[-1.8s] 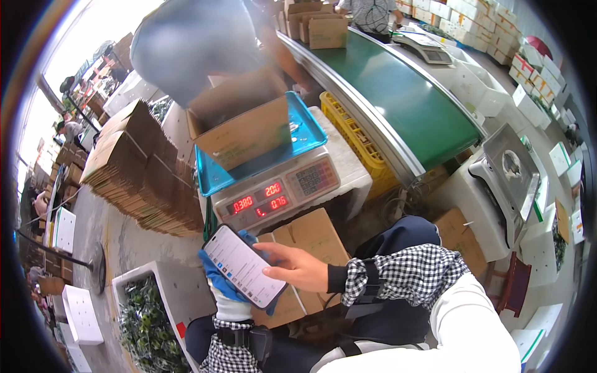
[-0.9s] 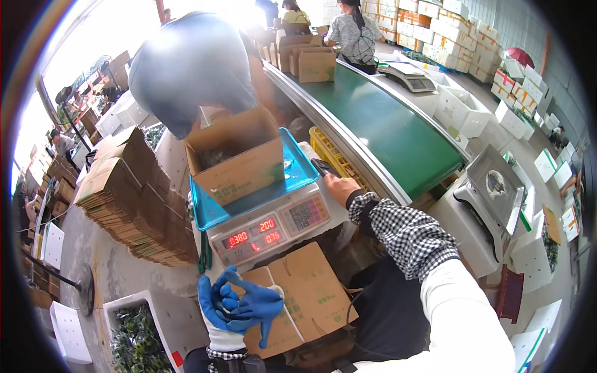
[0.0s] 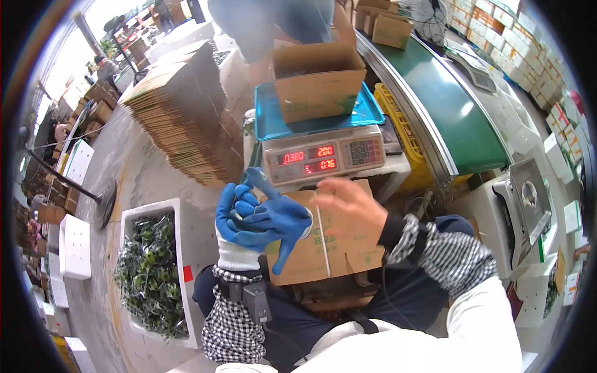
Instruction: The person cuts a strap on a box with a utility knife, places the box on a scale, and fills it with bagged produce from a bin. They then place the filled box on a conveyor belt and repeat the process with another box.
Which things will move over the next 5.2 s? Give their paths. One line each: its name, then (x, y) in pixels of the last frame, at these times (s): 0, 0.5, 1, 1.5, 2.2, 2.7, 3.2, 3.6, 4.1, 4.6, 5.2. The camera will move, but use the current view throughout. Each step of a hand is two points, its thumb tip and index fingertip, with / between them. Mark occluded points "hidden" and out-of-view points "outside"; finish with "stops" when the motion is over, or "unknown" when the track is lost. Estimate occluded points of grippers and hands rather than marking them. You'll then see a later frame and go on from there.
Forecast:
left hand: (235, 187)/(239, 187) (247, 178)/(252, 173) (301, 203)/(298, 192) (310, 169)/(300, 164) (332, 176)/(323, 174) (342, 190)/(340, 189) (386, 219)/(396, 207) (383, 185)/(389, 171) (360, 140)/(366, 146) (378, 159)/(371, 136) (376, 179)/(383, 156)
right hand: (331, 225)/(321, 202) (327, 206)/(317, 211) (317, 209)/(311, 193) (322, 160)/(319, 151) (345, 179)/(340, 181) (347, 204)/(337, 202) (396, 93)/(365, 81) (338, 139)/(337, 107) (339, 128)/(335, 97) (327, 149)/(318, 127) (435, 85)/(414, 79)

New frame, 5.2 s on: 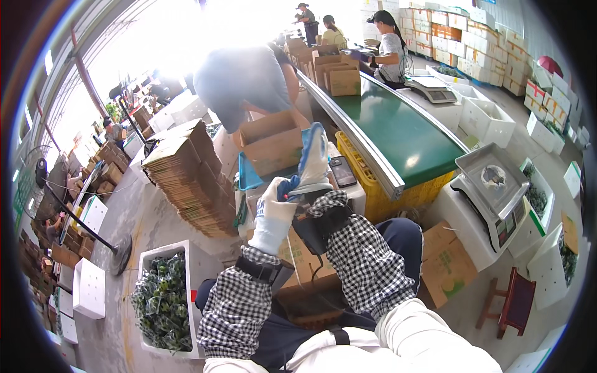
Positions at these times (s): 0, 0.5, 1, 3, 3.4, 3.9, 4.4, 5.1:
bundle of flattened cartons: (300, 261) (300, 261) (300, 261) (300, 261) (288, 250) (294, 252) stops
green utility knife: (241, 213) (241, 213) (241, 213) (241, 213) (241, 213) (241, 213) (229, 229) (320, 240)
left hand: (295, 201)/(295, 185) (290, 214)/(274, 197) (300, 225)/(294, 219) (200, 229)/(201, 229) (252, 245)/(272, 247) (243, 241)/(245, 248) (238, 232)/(235, 236) (239, 217)/(247, 212)
right hand: (318, 127)/(318, 127) (305, 127)/(281, 137) (276, 156)/(281, 150) (251, 251)/(249, 253) (326, 216)/(318, 224) (327, 216)/(320, 225) (325, 209)/(333, 199) (326, 242)/(322, 234)

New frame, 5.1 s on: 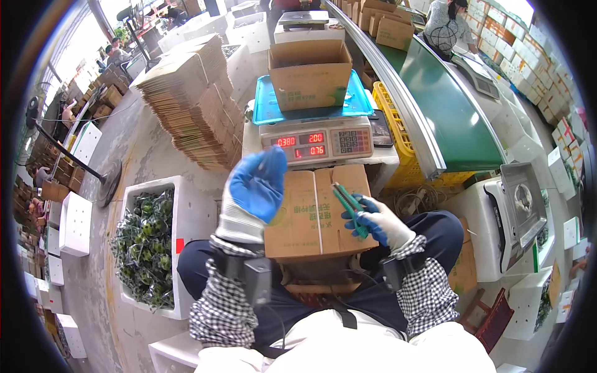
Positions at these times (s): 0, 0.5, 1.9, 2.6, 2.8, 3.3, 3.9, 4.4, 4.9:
green utility knife: (351, 207) (339, 214) (340, 209) (345, 209) (345, 209) (341, 214) (343, 216) (335, 199) (332, 187)
left hand: (259, 160)/(271, 155) (278, 195)/(280, 193) (304, 201)/(297, 193) (285, 193)/(283, 190) (284, 192)/(282, 191) (278, 188)/(281, 191) (320, 210)/(305, 202) (310, 203)/(308, 208) (313, 201)/(309, 208)
right hand: (358, 212)/(351, 198) (347, 222)/(346, 213) (348, 217)/(348, 204) (349, 214)/(347, 203) (347, 213)/(346, 201) (347, 220)/(344, 209) (353, 208)/(343, 210) (350, 209)/(344, 189) (360, 185)/(342, 175)

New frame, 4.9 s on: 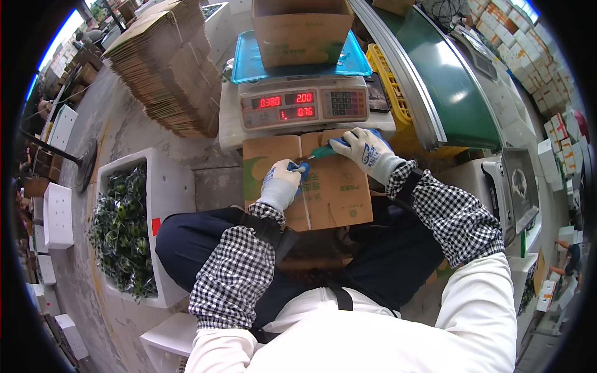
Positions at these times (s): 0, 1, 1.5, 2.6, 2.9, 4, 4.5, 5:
green utility knife: (324, 152) (206, 106) hidden (235, 116) stops
white plastic strap: (304, 179) (275, 216) (299, 122) outside hidden hidden hidden hidden
bag of green produce: hidden hidden hidden hidden hidden (92, 210) outside (305, 16)
left hand: (301, 168)/(297, 174) (229, 106)/(220, 113) (220, 109)/(218, 111) outside outside (74, 210)/(87, 196) outside (265, 14)/(271, 10)
right hand: (354, 151)/(334, 139) (308, 140)/(309, 113) (313, 115)/(315, 112) (305, 85)/(288, 61) (339, 100)/(323, 77) (271, 86)/(264, 66) outside (312, 15)/(307, 9)

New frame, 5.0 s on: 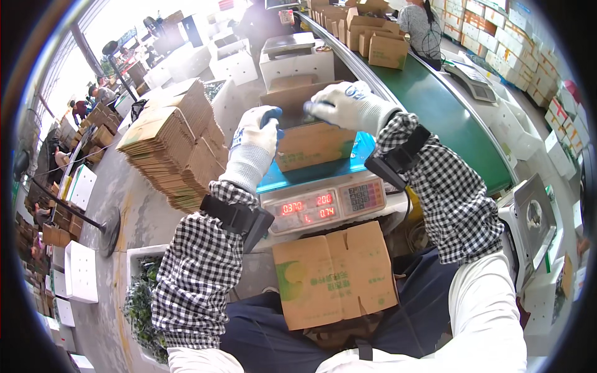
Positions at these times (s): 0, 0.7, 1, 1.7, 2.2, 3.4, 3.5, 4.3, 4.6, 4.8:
open cardboard box: (311, 129) (311, 129) (311, 129) (311, 129) (311, 129) (311, 129) (311, 129) (450, 103) (451, 121) (451, 120)
bag of green produce: hidden hidden (157, 300) (187, 194) (339, 81) (324, 108) (324, 108) hidden hidden hidden
left hand: (274, 118)/(279, 111) (157, 296)/(151, 293) (163, 312)/(158, 304) (164, 184)/(177, 166) (268, 82)/(270, 93) (228, 133)/(235, 130) (260, 119)/(256, 118) (383, 87)/(385, 100) (380, 144)/(386, 152) (333, 164)/(337, 169)
right hand: (320, 112)/(313, 102) (373, 77)/(366, 66) (343, 89)/(342, 72) (315, 111)/(316, 100) (350, 60)/(352, 62) (356, 74)/(354, 78) (358, 99)/(349, 95) (461, 119)/(449, 118) (458, 132)/(460, 135) (466, 130)/(462, 131)

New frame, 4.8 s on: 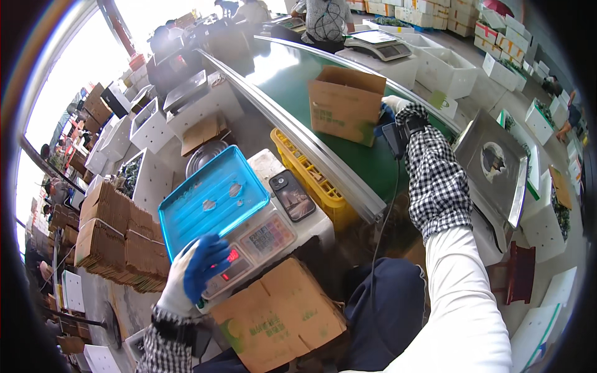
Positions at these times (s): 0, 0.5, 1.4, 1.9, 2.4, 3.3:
open cardboard box: (346, 105) (338, 104) hidden hidden (340, 139) (340, 139)
left hand: (201, 241)/(215, 237) (166, 284)/(180, 278) outside/(110, 366) unknown
right hand: (369, 106)/(367, 108) (360, 100)/(358, 80) (201, 154)/(179, 140) (278, 354)/(240, 335) (210, 356)/(202, 334) unknown

